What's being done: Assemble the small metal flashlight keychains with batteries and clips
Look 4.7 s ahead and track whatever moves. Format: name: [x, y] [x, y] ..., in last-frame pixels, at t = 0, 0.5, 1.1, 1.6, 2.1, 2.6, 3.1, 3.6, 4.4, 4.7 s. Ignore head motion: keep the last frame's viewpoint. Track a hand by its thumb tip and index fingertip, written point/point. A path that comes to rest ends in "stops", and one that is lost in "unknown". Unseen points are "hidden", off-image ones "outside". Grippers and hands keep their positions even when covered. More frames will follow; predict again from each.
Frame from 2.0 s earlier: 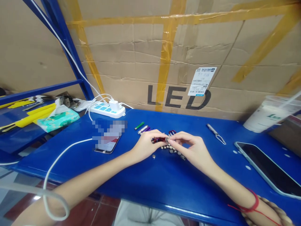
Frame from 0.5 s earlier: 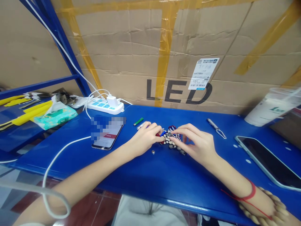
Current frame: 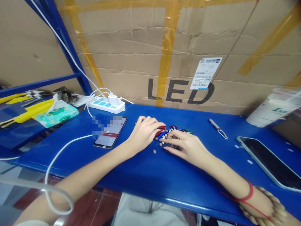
red metal flashlight body: [161, 128] [161, 130] [162, 126] [165, 132] [166, 135] [156, 123] [164, 132] [163, 128] [166, 132] [166, 133]
silver button battery: hidden [163, 145] [172, 130] [169, 132] hidden hidden hidden hidden hidden hidden
left hand: [160, 128]/[164, 127] [163, 131]/[167, 131] [164, 129]/[166, 128] [166, 135]/[170, 133] [166, 137]/[169, 134] [159, 123]/[162, 124] [166, 132]/[171, 135] [165, 130]/[168, 129] [166, 135]/[170, 133] [166, 135]/[169, 133]
right hand: [166, 146]/[162, 142] [165, 149]/[163, 149] [175, 135]/[173, 133] [175, 137]/[171, 135] [171, 139]/[170, 139] [168, 140]/[166, 132] [160, 154]/[158, 151] [162, 152]/[161, 151] [174, 136]/[170, 136] [173, 137]/[168, 135]

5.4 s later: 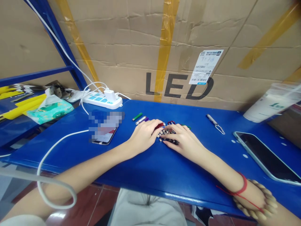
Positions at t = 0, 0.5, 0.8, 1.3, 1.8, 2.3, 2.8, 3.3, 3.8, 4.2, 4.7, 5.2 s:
red metal flashlight body: [159, 126] [160, 127] [161, 130] [161, 130] [158, 126] [157, 126] [157, 127] [156, 125] [154, 124] [160, 128] [158, 130] [159, 132]
silver button battery: [161, 139] [168, 126] [166, 128] hidden hidden hidden hidden hidden hidden hidden hidden hidden
left hand: [162, 127]/[163, 126] [164, 129]/[165, 128] [164, 131]/[167, 131] [164, 131]/[167, 131] [163, 127]/[162, 127] [163, 126]/[163, 127] [163, 126]/[163, 129] [162, 124]/[162, 127] [161, 122]/[162, 125] [166, 129]/[164, 133] [165, 129]/[163, 134] [165, 132]/[166, 133]
right hand: [165, 141]/[160, 139] [173, 128]/[170, 126] [171, 133]/[165, 130] [170, 134]/[167, 132] [168, 142]/[167, 141] [172, 133]/[168, 130] [173, 133]/[168, 129] [173, 130]/[170, 128] [165, 149]/[162, 147] [171, 137]/[165, 130] [174, 134]/[166, 126] [171, 134]/[165, 125]

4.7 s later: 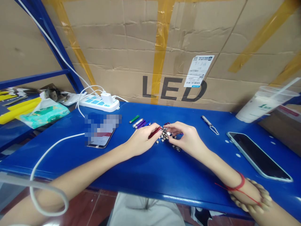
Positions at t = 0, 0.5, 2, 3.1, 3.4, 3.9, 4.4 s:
red metal flashlight body: [155, 132] [156, 134] [158, 132] [160, 134] [161, 136] [156, 130] [152, 127]
silver flashlight end cap: hidden hidden [168, 127] [167, 134] [167, 137] [167, 140] [166, 142]
left hand: [161, 131]/[159, 136] [161, 134]/[163, 134] [163, 133]/[166, 136] [162, 136]/[166, 135] [162, 139]/[164, 136] [162, 129]/[164, 130] [159, 125]/[159, 126]
right hand: [170, 136]/[162, 128] [166, 136]/[161, 127] [169, 128]/[167, 130] [168, 135]/[168, 137] [165, 138]/[168, 141] [172, 124]/[171, 124] [167, 145]/[167, 144]

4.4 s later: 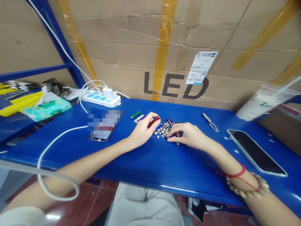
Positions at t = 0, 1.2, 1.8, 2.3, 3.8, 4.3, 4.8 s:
red metal flashlight body: [153, 122] [163, 131] [162, 130] [161, 129] [161, 131] [158, 126] [158, 121]
silver flashlight end cap: [167, 137] [169, 130] [168, 129] [168, 127] [166, 129] [167, 124] [163, 117]
left hand: [160, 121]/[160, 121] [166, 133]/[170, 132] [165, 132]/[167, 132] [165, 131]/[169, 125] [164, 133]/[164, 134] [164, 126]/[164, 124] [163, 121]/[159, 124]
right hand: [167, 140]/[167, 139] [170, 130]/[171, 134] [166, 133]/[169, 134] [168, 131]/[170, 132] [164, 132]/[169, 134] [173, 118]/[171, 124] [174, 123]/[170, 118]

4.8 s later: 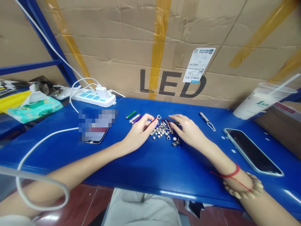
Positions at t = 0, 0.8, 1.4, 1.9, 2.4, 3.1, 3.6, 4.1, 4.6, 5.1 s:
red metal flashlight body: [153, 122] [152, 120] [148, 125] [145, 121] [144, 120] [149, 124] [153, 133] [150, 126] [149, 125] [147, 124]
red carabiner clip: [168, 124] [170, 120] [161, 125] [158, 121] [158, 121] hidden hidden [162, 129] [165, 128] [164, 134]
silver flashlight end cap: [159, 117] [154, 116] [151, 116] [147, 111] [146, 111] [152, 115] [158, 125] [154, 118] [151, 117] [149, 116]
small silver metal piece: hidden hidden [160, 130] [212, 162] [214, 168] hidden hidden hidden hidden hidden
left hand: [158, 121]/[155, 125] [154, 116]/[152, 131] [161, 128]/[151, 130] [154, 123]/[147, 126] [155, 122]/[148, 125] [157, 126]/[152, 130] [161, 136]/[156, 136] [162, 130]/[154, 133] [164, 129]/[155, 132] [165, 129]/[151, 129]
right hand: [170, 123]/[167, 117] [169, 120]/[167, 114] [162, 128]/[158, 123] [194, 146]/[197, 141] [215, 170]/[213, 171] [165, 133]/[154, 124] [162, 144]/[157, 142] [164, 137]/[158, 135] [162, 130]/[161, 126] [160, 137]/[157, 135]

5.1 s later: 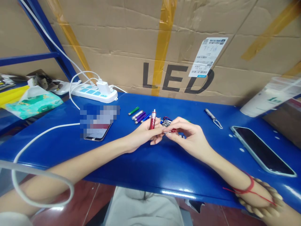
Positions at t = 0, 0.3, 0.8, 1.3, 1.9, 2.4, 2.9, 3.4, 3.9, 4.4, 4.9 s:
red metal flashlight body: [152, 121] [151, 119] [156, 125] [154, 123] [159, 133] [155, 127] [192, 113] [207, 112] [196, 113] [199, 113] [201, 112]
red carabiner clip: [171, 131] [169, 128] [168, 132] [174, 133] [173, 123] [170, 121] [202, 101] [206, 109] [209, 115] [209, 119] hidden
silver flashlight end cap: [154, 112] [155, 109] [161, 117] [159, 114] [166, 130] [162, 123] [196, 106] hidden hidden hidden hidden
left hand: [172, 126]/[156, 127] [162, 121]/[153, 125] [165, 127]/[156, 131] [166, 126]/[156, 129] [169, 136]/[164, 142] [165, 128]/[167, 131] [167, 129]/[162, 129] [162, 123]/[159, 123] [150, 113]/[149, 114] [149, 114]/[149, 115] [148, 114]/[149, 114]
right hand: [166, 134]/[163, 132] [168, 133]/[163, 122] [165, 137]/[160, 134] [168, 132]/[162, 133] [174, 127]/[168, 124] [175, 127]/[166, 121] [211, 98]/[201, 103] [209, 100]/[209, 107] [201, 113]/[204, 118] [206, 119]/[213, 121] [203, 118]/[203, 117]

